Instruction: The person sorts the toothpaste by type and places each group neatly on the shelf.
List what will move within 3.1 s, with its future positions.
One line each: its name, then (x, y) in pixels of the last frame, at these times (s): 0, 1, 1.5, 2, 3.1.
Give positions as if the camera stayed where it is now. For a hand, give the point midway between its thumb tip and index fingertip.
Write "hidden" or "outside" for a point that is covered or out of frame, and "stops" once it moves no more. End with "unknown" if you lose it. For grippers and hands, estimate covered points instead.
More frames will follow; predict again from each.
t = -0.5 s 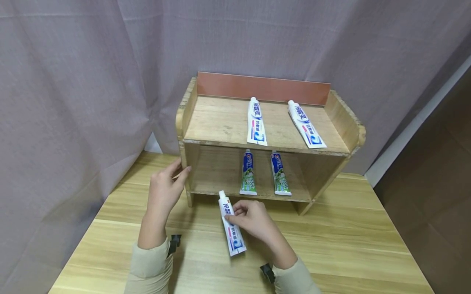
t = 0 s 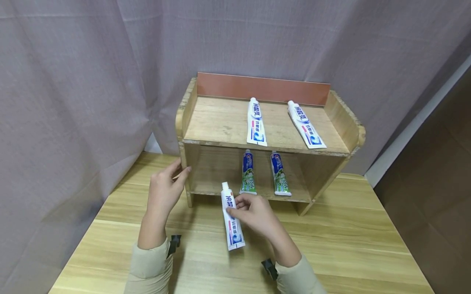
white toothpaste tube with blue lettering: (232, 217) (230, 200) (230, 192) (225, 175) (218, 121)
right hand: (238, 208) (237, 192) (236, 184) (232, 166) (225, 113)

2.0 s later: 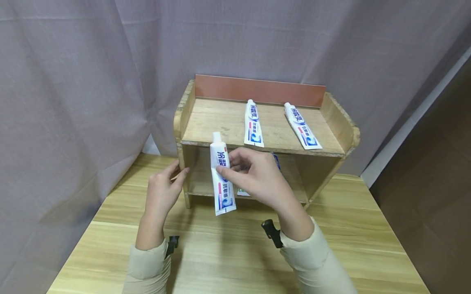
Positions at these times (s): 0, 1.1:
white toothpaste tube with blue lettering: (222, 176) (216, 122)
right hand: (230, 167) (223, 114)

